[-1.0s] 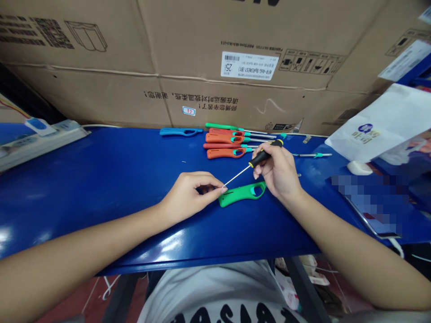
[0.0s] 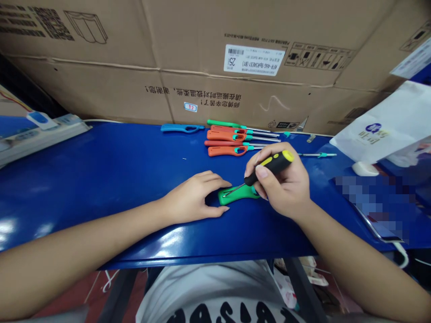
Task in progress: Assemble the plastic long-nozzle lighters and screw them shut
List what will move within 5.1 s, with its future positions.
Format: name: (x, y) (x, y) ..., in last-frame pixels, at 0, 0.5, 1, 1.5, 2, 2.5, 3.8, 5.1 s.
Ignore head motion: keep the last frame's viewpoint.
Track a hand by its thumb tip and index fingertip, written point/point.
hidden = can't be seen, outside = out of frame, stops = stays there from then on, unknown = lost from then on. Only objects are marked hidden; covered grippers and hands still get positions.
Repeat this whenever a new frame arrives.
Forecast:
black and yellow screwdriver: (261, 171) (258, 173) (256, 173) (237, 166) (237, 167) (239, 172) (236, 167) (243, 171)
left hand: (228, 209)/(234, 189) (226, 207)/(235, 191) (226, 206)/(235, 192) (226, 207)/(233, 195) stops
right hand: (257, 167)/(259, 162) (251, 170)/(255, 164) (240, 176)/(250, 147) (227, 169)/(217, 150) (235, 165)/(224, 142) (229, 173)/(225, 152) (238, 165)/(220, 140) (229, 179)/(222, 156)

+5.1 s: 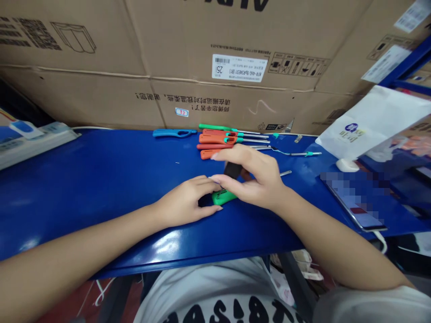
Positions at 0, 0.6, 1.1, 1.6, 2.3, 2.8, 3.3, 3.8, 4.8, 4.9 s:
green long-nozzle lighter: (230, 196) (235, 193) (230, 195) (233, 194) (233, 193) (233, 194) (237, 192) (236, 192) (235, 192) (241, 190)
left hand: (220, 206)/(223, 197) (220, 207)/(223, 196) (220, 207)/(222, 197) (220, 205)/(221, 198) (220, 205)/(220, 197) (220, 204)/(218, 198) (221, 205)/(221, 197) (221, 204)/(220, 198) (220, 203)/(225, 192) (215, 200)/(224, 186)
right hand: (217, 180)/(211, 159) (231, 168)/(208, 153) (221, 181)/(213, 165) (223, 175)/(208, 159) (221, 176)/(209, 156) (223, 182)/(205, 160) (229, 174)/(209, 161) (226, 177)/(210, 164) (234, 162)/(230, 138) (259, 135)/(265, 116)

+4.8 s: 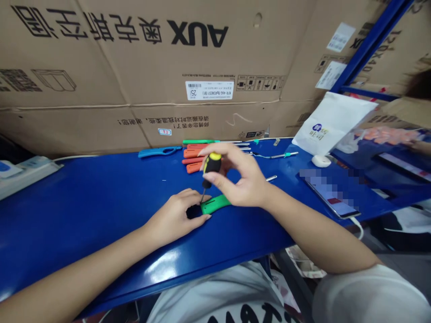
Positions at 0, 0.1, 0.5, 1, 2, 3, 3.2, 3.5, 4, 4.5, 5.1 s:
black and yellow screwdriver: (209, 175) (226, 154) (266, 158) (279, 163) stops
green long-nozzle lighter: (222, 201) (227, 198) (221, 197) (219, 198) (210, 143) stops
blue lighter shell half: (159, 151) (159, 151) (159, 151) (159, 151) (159, 151) (156, 156) (155, 159) (199, 192) (204, 200) (211, 190) (204, 196)
blue lighter shell half: (159, 153) (159, 153) (159, 153) (159, 153) (159, 153) (156, 158) (155, 161) (200, 196) (205, 206) (210, 211) (214, 226)
left hand: (208, 214)/(212, 203) (204, 212)/(211, 197) (206, 209)/(210, 191) (202, 205)/(208, 193) (196, 146)/(194, 137) (157, 164)/(153, 160) (161, 167)/(156, 160) (197, 200)/(198, 191) (205, 208)/(208, 195) (203, 219)/(202, 178) (203, 204)/(200, 180)
right hand: (208, 176)/(203, 155) (226, 150)/(229, 134) (271, 162)/(272, 155) (289, 168)/(279, 164) (241, 173)/(245, 175) (239, 177)/(245, 176) (237, 176)/(242, 177) (220, 198)/(214, 182) (221, 215)/(228, 200) (226, 181)/(232, 185) (225, 215)/(235, 213)

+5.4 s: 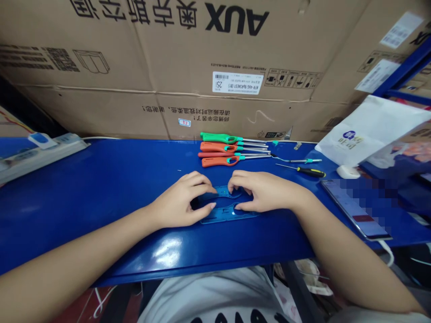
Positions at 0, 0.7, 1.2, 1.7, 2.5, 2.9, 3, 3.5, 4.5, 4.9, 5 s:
blue lighter shell half: (222, 191) (223, 191) (224, 190) (228, 191) (221, 180) stops
blue lighter shell half: (226, 214) (225, 208) (226, 209) (229, 208) (222, 195) stops
metal lighter nozzle with wires: (300, 161) (300, 161) (300, 161) (279, 158) (274, 137) (240, 173) (240, 173) (238, 180) (230, 197) (240, 181) (241, 178)
left hand: (213, 204)/(219, 195) (208, 199)/(218, 199) (211, 201)/(219, 198) (215, 217)/(226, 201) (208, 205)/(224, 193) (212, 205)/(219, 193) (213, 203)/(219, 193) (211, 190)/(204, 190) (222, 200)/(225, 199) (220, 204)/(221, 177) (220, 205)/(222, 177)
right hand: (240, 207)/(233, 196) (242, 201)/(239, 200) (241, 200)/(241, 201) (281, 158)/(277, 157) (273, 144)/(270, 144) (244, 175)/(239, 175) (243, 176)/(242, 177) (242, 183)/(241, 185) (229, 201)/(227, 202) (242, 184)/(239, 184) (244, 181)/(241, 182)

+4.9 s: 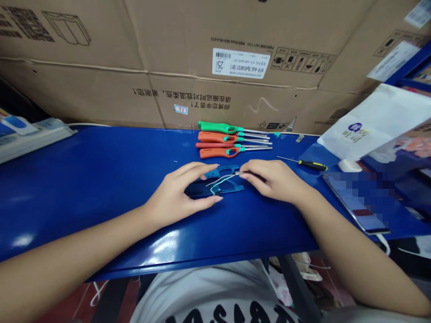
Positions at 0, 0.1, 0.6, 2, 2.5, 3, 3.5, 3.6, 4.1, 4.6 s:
metal lighter nozzle with wires: (239, 173) (241, 170) (243, 169) (247, 179) (247, 167) (245, 189) (245, 187) (246, 191) (244, 188) (243, 188)
left hand: (218, 198)/(220, 169) (218, 199)/(221, 169) (211, 190)/(220, 171) (210, 184)/(219, 177) (209, 184)/(220, 177) (211, 179)/(215, 174) (213, 182)/(216, 178) (213, 185)/(217, 181) (213, 190)/(218, 187) (215, 190)/(219, 187)
right hand: (242, 177)/(239, 176) (244, 174)/(241, 174) (243, 174)/(240, 173) (248, 180)/(247, 183) (247, 171)/(247, 171) (247, 193)/(244, 191) (248, 190)/(247, 188) (248, 193)/(247, 193) (249, 188)/(246, 188) (249, 186)/(246, 190)

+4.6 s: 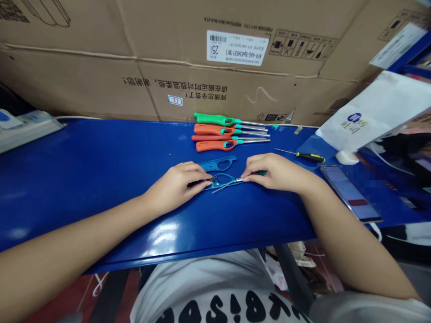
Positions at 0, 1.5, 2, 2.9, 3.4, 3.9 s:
blue lighter shell half: (217, 183) (217, 188) (220, 190) (217, 193) (218, 195) (216, 197)
metal lighter nozzle with wires: (240, 180) (233, 188) (236, 189) (234, 190) (235, 194) (224, 198)
left hand: (211, 183)/(216, 180) (212, 187)/(217, 184) (213, 191)/(218, 187) (213, 192)/(219, 190) (215, 196)/(218, 191) (211, 197)/(219, 197)
right hand: (246, 179)/(243, 183) (232, 188)/(230, 188) (232, 196)/(227, 190) (234, 192)/(234, 189) (233, 194)/(231, 190) (224, 196)/(219, 194)

